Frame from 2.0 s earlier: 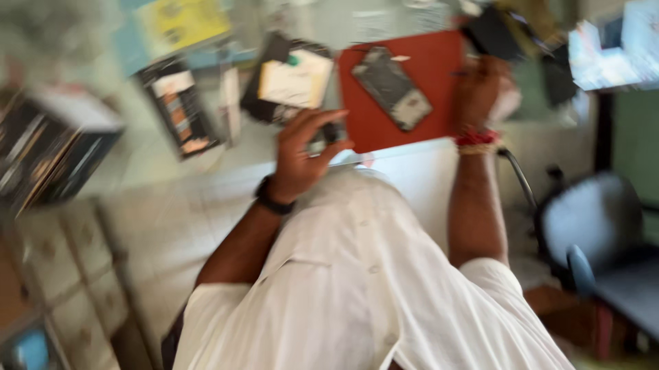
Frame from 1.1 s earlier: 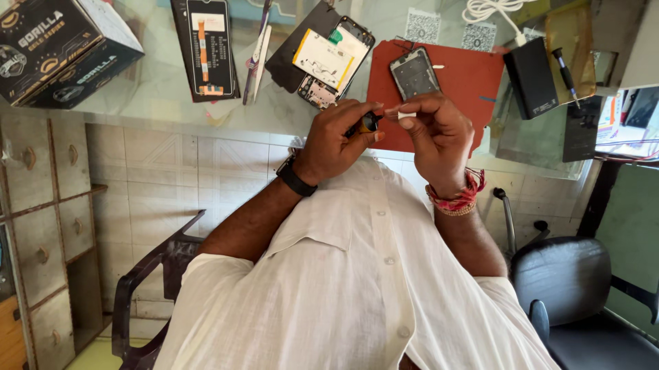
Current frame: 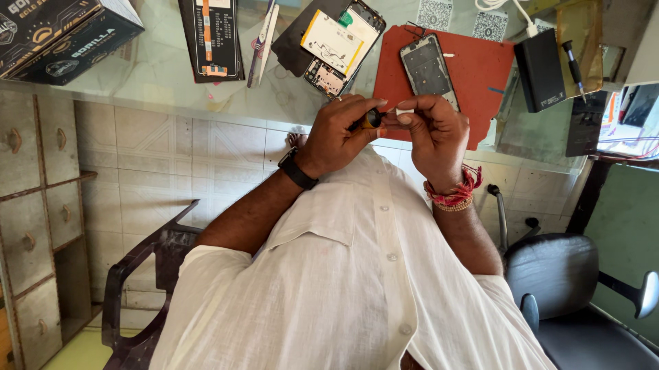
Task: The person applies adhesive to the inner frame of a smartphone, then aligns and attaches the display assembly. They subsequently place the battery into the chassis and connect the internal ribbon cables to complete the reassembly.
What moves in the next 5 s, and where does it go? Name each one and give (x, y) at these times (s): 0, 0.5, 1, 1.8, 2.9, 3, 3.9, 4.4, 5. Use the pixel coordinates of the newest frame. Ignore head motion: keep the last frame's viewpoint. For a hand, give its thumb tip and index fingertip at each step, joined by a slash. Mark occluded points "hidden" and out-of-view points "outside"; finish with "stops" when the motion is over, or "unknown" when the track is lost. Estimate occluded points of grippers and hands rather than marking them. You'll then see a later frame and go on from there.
yellow T-7000 glue tube: (371, 119) (360, 121) (203, 93) (135, 64) stops
small white glue cap: (404, 112) (389, 115) (310, 84) (161, 26) stops
black phone display assembly with orange ribbon cable: (214, 31) (214, 31) (214, 31) (214, 31) (200, 37) (206, 32) (475, 113) (446, 141) (552, 129)
left hand: (384, 133)/(382, 102) (375, 130)/(378, 96) (245, 85)/(220, 72) (269, 66)/(240, 32) (208, 72)/(153, 23) (208, 70)/(154, 24) (422, 157)/(429, 69) (415, 171)/(416, 75) (337, 108)/(327, 80)
right hand: (403, 110)/(403, 107) (389, 111)/(389, 113) (492, 112)/(442, 105) (553, 162)/(562, 152) (524, 122)/(536, 118) (508, 111)/(517, 107) (458, 166)/(451, 105) (418, 176)/(437, 105) (561, 160)/(524, 98)

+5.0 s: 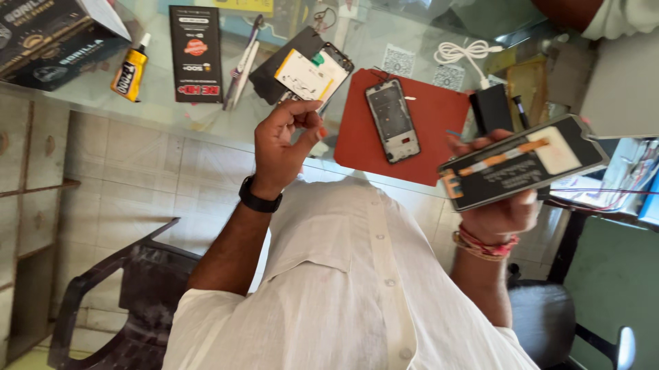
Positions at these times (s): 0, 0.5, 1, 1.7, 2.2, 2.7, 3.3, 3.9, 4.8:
black phone display assembly with orange ribbon cable: (522, 163) (522, 170) (532, 157) (484, 107) (476, 102) (488, 109) (519, 141) (520, 147) (510, 151)
grey and black phone inner frame: (392, 121) (392, 121) (392, 121) (392, 121) (392, 121) (399, 113) (399, 118) (403, 116) (457, 103)
left hand: (327, 130)/(320, 103) (349, 145)/(350, 125) (361, 153)/(356, 121) (333, 133)/(349, 113) (317, 124)/(343, 109) (340, 120)/(356, 114) (357, 126)/(362, 125) (359, 125)/(360, 124) (346, 122)/(346, 114)
right hand: (532, 195)/(500, 137) (513, 186)/(522, 156) (541, 178)/(510, 134) (509, 112)/(461, 93) (504, 107)/(453, 90) (514, 117)/(466, 92) (545, 159)/(496, 123) (544, 165)/(496, 128) (542, 173)/(499, 128)

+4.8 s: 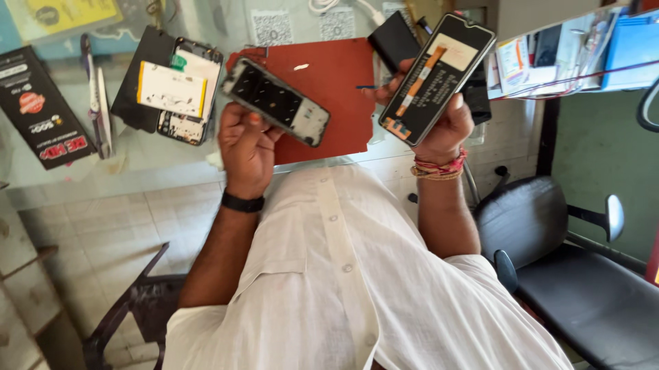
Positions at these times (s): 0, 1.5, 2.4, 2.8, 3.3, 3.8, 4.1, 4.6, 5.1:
black phone display assembly with orange ribbon cable: (437, 80) (502, 128) (430, 78) (450, 75) (473, 70) (456, 62) (452, 74) (393, 87) (385, 90)
grey and black phone inner frame: (276, 102) (134, 132) (269, 111) (245, 118) (259, 98) (225, 109) (209, 127) (220, 128) (228, 126)
left hand: (255, 118)/(251, 110) (201, 103)/(192, 60) (237, 127)/(217, 64) (234, 136)/(196, 68) (219, 126)/(163, 56) (234, 124)/(173, 36) (246, 123)/(208, 27) (270, 126)/(226, 30) (274, 127)/(231, 30)
right hand: (463, 98)/(408, 65) (514, 163)/(485, 103) (450, 116)/(389, 54) (446, 123)/(435, 42) (492, 102)/(436, 48) (459, 104)/(437, 39) (432, 139)/(452, 46) (373, 129)/(385, 56) (369, 134)/(385, 68)

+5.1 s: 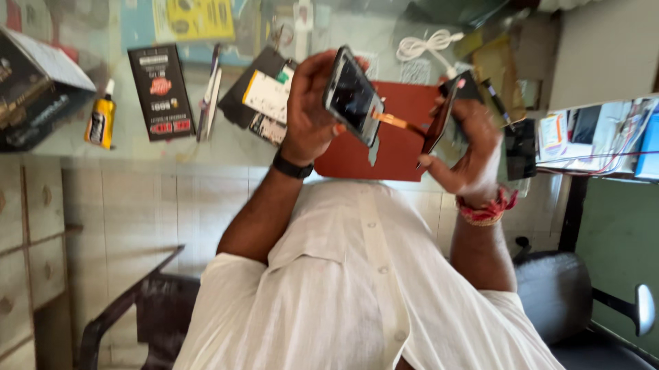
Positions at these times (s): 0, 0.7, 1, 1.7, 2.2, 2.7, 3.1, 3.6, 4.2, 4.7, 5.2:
black phone display assembly with orange ribbon cable: (441, 120) (449, 119) (451, 113) (446, 129) (441, 130) (435, 126) (432, 131) (502, 137) (454, 93) (472, 80) (482, 123)
grey and black phone inner frame: (353, 97) (358, 106) (359, 98) (360, 111) (367, 115) (372, 117) (365, 120) (318, 112) (311, 121) (308, 119) (312, 101)
left hand: (345, 130)/(331, 51) (352, 132)/(347, 58) (350, 134)/(343, 60) (354, 138)/(350, 65) (356, 145)/(360, 75) (364, 145)/(367, 79) (356, 151)/(355, 84) (317, 145)/(296, 73) (315, 157)/(285, 84) (302, 149)/(278, 79) (296, 126)/(295, 49)
right hand: (420, 153)/(443, 103) (424, 157)/(448, 106) (428, 154)/(453, 103) (424, 162)/(447, 113) (421, 161)/(442, 113) (416, 157)/(434, 111) (417, 165)/(435, 116) (493, 175)/(488, 122) (473, 101)/(433, 79) (488, 90)/(462, 70) (474, 165)/(471, 95)

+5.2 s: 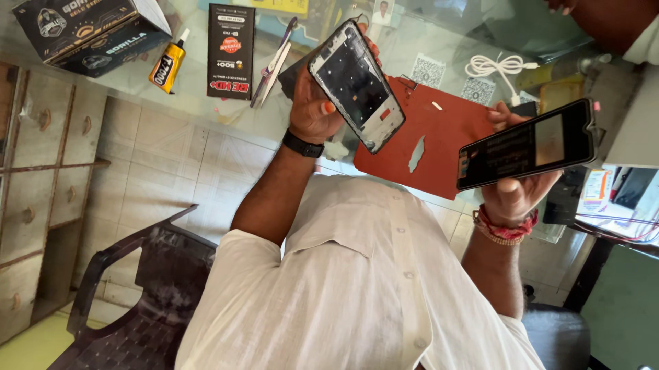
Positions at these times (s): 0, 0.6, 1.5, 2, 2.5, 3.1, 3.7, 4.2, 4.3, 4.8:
black phone display assembly with orange ribbon cable: (526, 145) (474, 138) (469, 139) (476, 124) (485, 120) (475, 118) (470, 118) (464, 121) (460, 122) (457, 123)
grey and black phone inner frame: (356, 86) (375, 94) (397, 104) (422, 111) (453, 117) (455, 112) (458, 113) (450, 117) stops
left hand: (335, 108)/(353, 31) (363, 130)/(371, 46) (383, 136)/(399, 55) (409, 138)/(434, 70) (468, 108)/(469, 91) (447, 116)/(467, 68) (449, 129)/(474, 57) (441, 121)/(457, 62) (441, 123)/(454, 77) (441, 124)/(458, 80)
right hand: (507, 185)/(520, 115) (447, 171)/(473, 119) (439, 166)/(470, 122) (454, 153)/(475, 104) (497, 128)/(477, 111) (466, 135)/(481, 102) (455, 140)/(478, 103) (450, 141)/(478, 103) (447, 138)/(473, 104) (443, 140)/(470, 107)

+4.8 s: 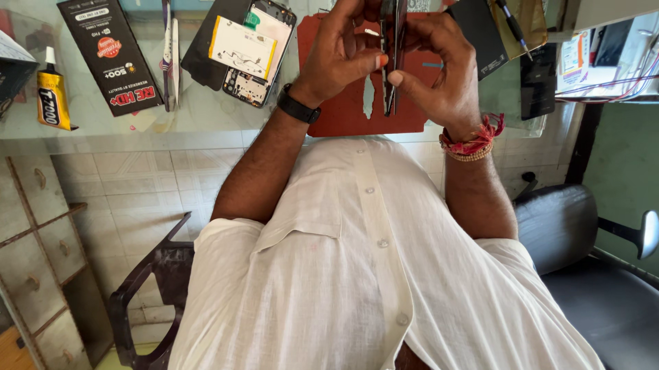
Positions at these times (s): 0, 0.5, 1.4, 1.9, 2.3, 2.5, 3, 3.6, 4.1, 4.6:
black phone display assembly with orange ribbon cable: (397, 51) (394, 49) (390, 48) (340, 3) (345, 10) (342, 10) (347, 18) (345, 24) (341, 22) (353, 18)
grey and black phone inner frame: (387, 51) (387, 49) (382, 50) (338, 6) (343, 13) (340, 14) (344, 20) (343, 26) (339, 24) (350, 21)
left hand: (383, 58)/outside (382, 58)/outside (378, 55)/outside (297, 7)/outside (304, 15)/outside (304, 19)/outside (310, 41)/outside (309, 34)/outside (307, 38)/outside (315, 30)/outside
right hand: (387, 77)/(408, 28) (385, 77)/(405, 29) (377, 83)/(402, 17) (436, 33)/(433, 3) (392, 54)/(375, 36) (394, 58)/(380, 45) (395, 64)/(380, 58) (394, 72)/(376, 59) (383, 75)/(374, 60) (389, 70)/(381, 57)

